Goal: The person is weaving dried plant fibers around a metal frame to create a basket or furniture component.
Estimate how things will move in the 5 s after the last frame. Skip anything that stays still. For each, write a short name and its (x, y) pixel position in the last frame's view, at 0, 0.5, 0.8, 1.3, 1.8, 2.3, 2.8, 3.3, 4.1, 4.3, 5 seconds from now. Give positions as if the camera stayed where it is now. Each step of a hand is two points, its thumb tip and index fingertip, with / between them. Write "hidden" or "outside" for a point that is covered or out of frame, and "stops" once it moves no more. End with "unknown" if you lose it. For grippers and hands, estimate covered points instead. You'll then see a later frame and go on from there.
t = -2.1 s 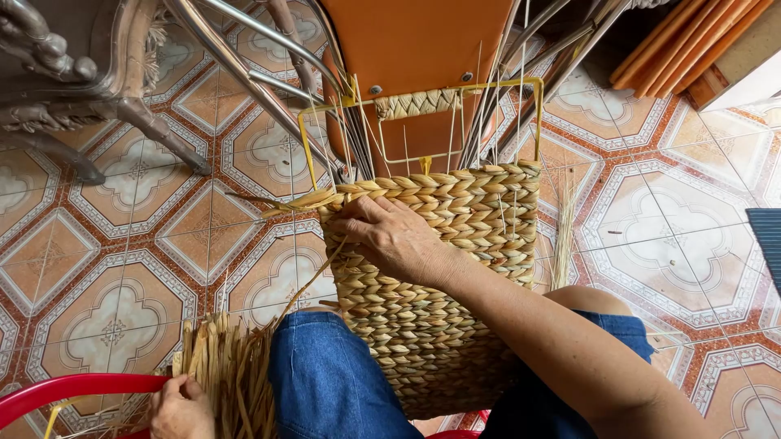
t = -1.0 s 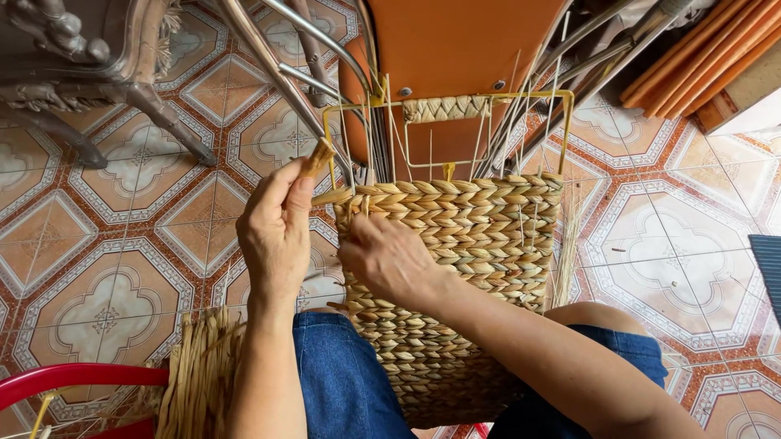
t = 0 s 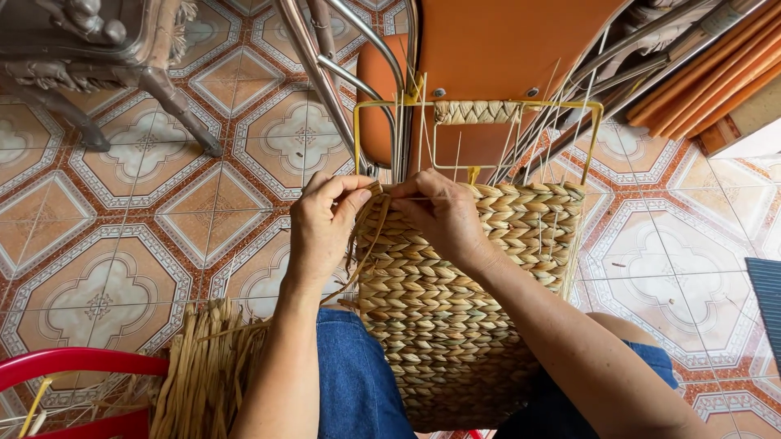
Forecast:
long dried fiber strand: (372, 190) (374, 232) (296, 275) (335, 238) (338, 243) (341, 247) (345, 241) (344, 232) (222, 188) (239, 189) (349, 222)
left hand: (365, 191)/(364, 180) (374, 192)/(371, 182) (381, 228)/(354, 201) (339, 196)/(335, 195) (356, 182)/(346, 177) (352, 166)/(365, 161) (261, 184)/(264, 172) (373, 260)/(368, 263) (339, 201)/(336, 197) (325, 179)/(321, 174) (353, 169)/(370, 166)
right hand: (397, 203)/(401, 197) (390, 193)/(396, 187) (372, 162)/(385, 161) (362, 207)/(360, 178) (373, 169)/(379, 153) (365, 175)/(372, 180) (340, 183)/(331, 169) (327, 173)/(340, 174) (356, 166)/(361, 158) (354, 166)/(357, 160) (386, 154)/(387, 140)

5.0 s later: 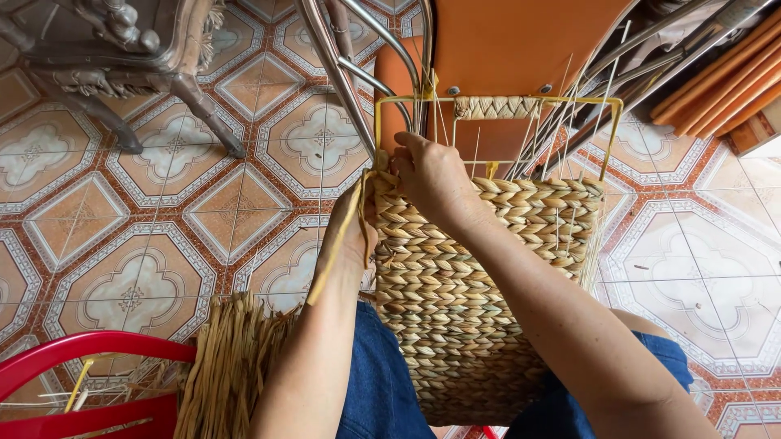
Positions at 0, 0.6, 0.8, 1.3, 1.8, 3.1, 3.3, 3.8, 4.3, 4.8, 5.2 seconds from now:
long dried fiber strand: (364, 219) (372, 231) (376, 221) (390, 193) (400, 176) (444, 270) (432, 270) (443, 257) (445, 261) (459, 262) (459, 262)
left hand: (367, 168)/(384, 166) (377, 181)/(394, 173) (364, 170)/(379, 162) (378, 176)/(381, 160) (372, 170)/(375, 158) (380, 164)/(384, 162) (393, 163)/(401, 160) (400, 164)/(405, 167) (374, 170)/(391, 172) (370, 177)/(376, 173) (209, 342)/(188, 337)
right hand: (399, 153)/(401, 140) (386, 153)/(391, 134) (391, 159)/(388, 135) (402, 176)/(406, 173) (419, 173)/(414, 168) (409, 171)/(404, 170) (414, 202)/(406, 195) (439, 175)/(451, 171) (470, 183)/(486, 189) (488, 188)/(509, 194) (474, 194)/(481, 182)

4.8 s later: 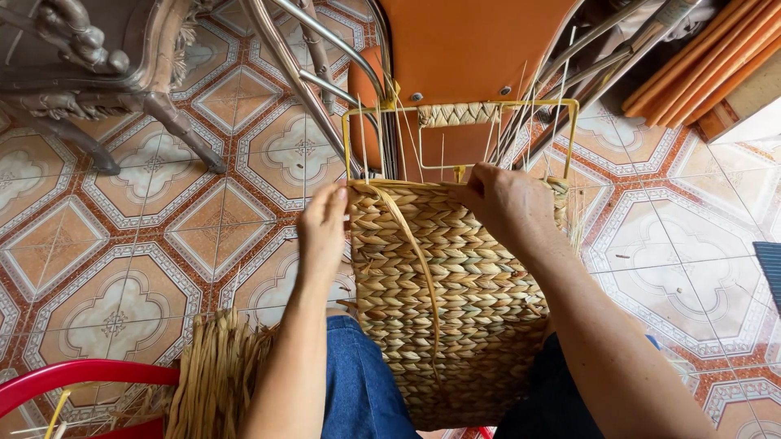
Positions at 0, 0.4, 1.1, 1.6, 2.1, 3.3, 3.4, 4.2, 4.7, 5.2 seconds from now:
long dried fiber strand: (423, 265) (423, 265) (423, 265) (434, 269) (425, 267) (459, 294) (483, 301) (473, 189) (420, 184) (432, 188)
long dried fiber strand: hidden (185, 357) (265, 249) (560, 179) (406, 191) (524, 231) (523, 231) (510, 240) (445, 228) (445, 234)
left hand: (339, 189)/(346, 184) (194, 365)/(172, 361) (259, 275)/(258, 270) (342, 169)/(340, 165) (356, 189)/(355, 184) (365, 184)/(372, 176) (373, 194)/(380, 185) (364, 182)/(364, 179) (378, 185)/(379, 183) (354, 169)/(350, 152)
right hand: (457, 191)/(479, 195) (440, 199)/(448, 186) (426, 204)/(421, 196) (685, 92)/(668, 68) (434, 179)/(428, 172) (377, 191)/(395, 189) (381, 187)/(393, 186) (387, 163)/(391, 165) (430, 188)/(431, 162) (452, 190)/(472, 183)

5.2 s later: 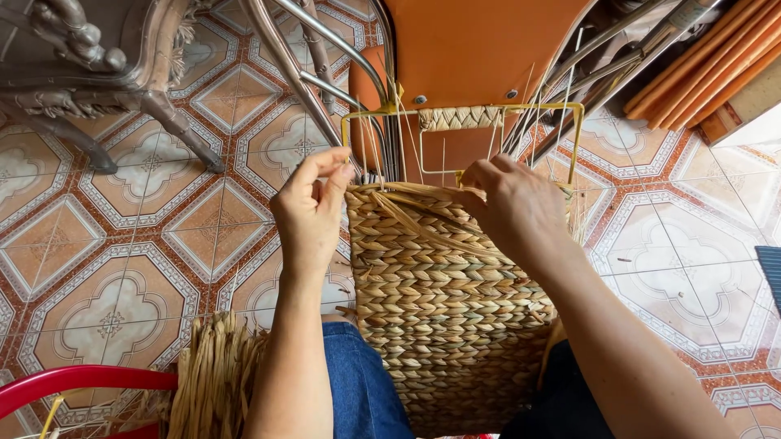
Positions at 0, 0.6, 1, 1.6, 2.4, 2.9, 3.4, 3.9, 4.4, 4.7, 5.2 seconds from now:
long dried fiber strand: (433, 191) (429, 196) (515, 224) (431, 216) (426, 211) (511, 121) (450, 190) (457, 193) (453, 203) (443, 193) (505, 162)
long dried fiber strand: (445, 238) (555, 216) (479, 177) (539, 184) (525, 184) (543, 196) (559, 141) (462, 221) (562, 209) (567, 199) (571, 197)
left hand: (355, 171)/(350, 153) (406, 194)/(408, 189) (390, 181)/(383, 171) (402, 185)/(406, 183) (405, 166)/(398, 162) (409, 180)/(401, 181) (415, 178)/(417, 179) (428, 180)/(432, 180) (433, 174)/(424, 162) (417, 172)/(417, 169) (430, 177)/(424, 180)
right hand: (453, 194)/(474, 186) (444, 175)/(446, 168) (409, 186)/(410, 170) (443, 202)/(442, 172) (438, 229)/(451, 222) (443, 188)/(443, 174) (470, 178)/(446, 182) (476, 195)/(486, 195) (451, 224)/(474, 195) (456, 200)/(460, 195) (458, 201)/(452, 182)

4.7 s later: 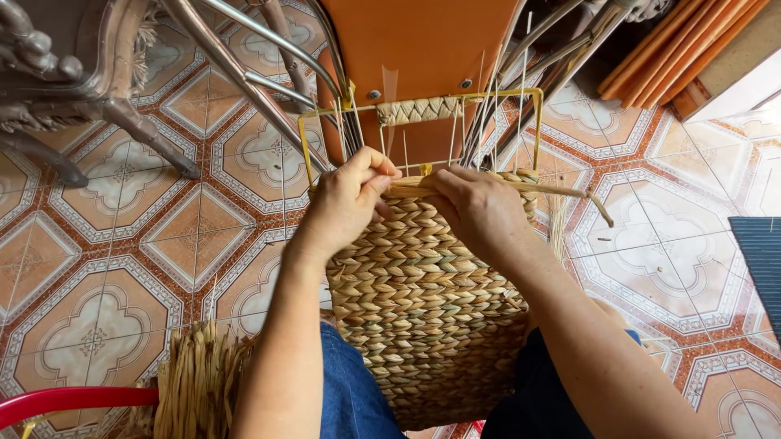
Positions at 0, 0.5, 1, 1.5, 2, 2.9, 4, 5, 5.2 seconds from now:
long dried fiber strand: (412, 190) (471, 155) (473, 166) (423, 184) (437, 184) (473, 202) (433, 203) (426, 193) (427, 196)
long dried fiber strand: (537, 188) (539, 185) (424, 205) (453, 221) (454, 219) (486, 169) (411, 175) (525, 215) (526, 216)
left hand: (384, 170)/(385, 167) (399, 175)/(393, 178) (404, 179)/(405, 185) (406, 180)/(413, 162) (414, 182)/(410, 177) (414, 194)/(412, 190) (409, 206)/(410, 200) (434, 216)/(417, 175) (407, 197)/(411, 183)
right hand: (427, 196)/(431, 190) (425, 197)/(418, 178) (410, 189)/(411, 185) (438, 177)/(450, 180) (453, 182)/(461, 182) (515, 136)/(515, 125) (442, 191)/(442, 182) (441, 175)/(453, 163) (449, 171)/(460, 164)

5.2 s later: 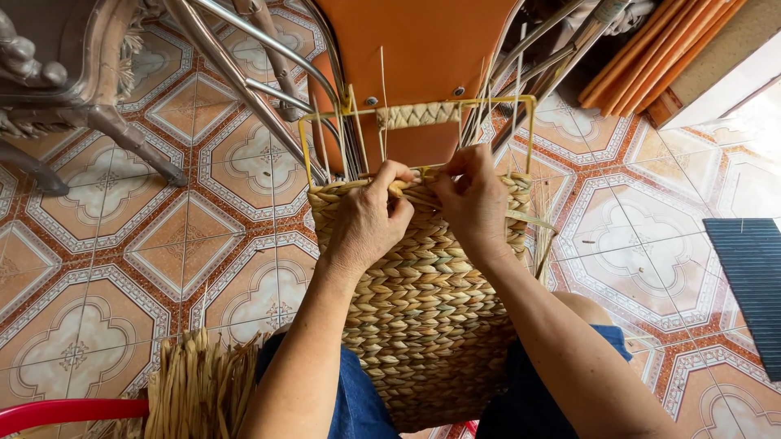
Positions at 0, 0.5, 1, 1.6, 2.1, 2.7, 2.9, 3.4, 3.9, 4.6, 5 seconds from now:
long dried fiber strand: (421, 198) (427, 198) (461, 207) (470, 195) (476, 196) (446, 194) (536, 227) (457, 176) (482, 157) (486, 170) (486, 165)
long dried fiber strand: (519, 216) (433, 181) (461, 175) (494, 168) (512, 182) (545, 171) (540, 163) (559, 158) (551, 162) (442, 210) (442, 212)
left hand: (401, 199)/(405, 185) (395, 197)/(401, 181) (400, 197)/(401, 184) (393, 189)/(388, 171) (368, 183)/(375, 183) (418, 190)/(418, 184) (425, 196)/(436, 182) (436, 176)/(438, 169) (429, 189)/(436, 175) (430, 181)/(432, 174) (428, 184)/(427, 176)
right hand: (442, 173)/(453, 166) (452, 179)/(457, 176) (494, 166)/(491, 151) (583, 162)/(598, 148) (619, 187)/(639, 179) (451, 199)/(459, 178) (436, 197)/(453, 181) (465, 179)/(469, 175) (458, 197)/(468, 183) (449, 185)/(448, 182) (447, 183)/(450, 176)

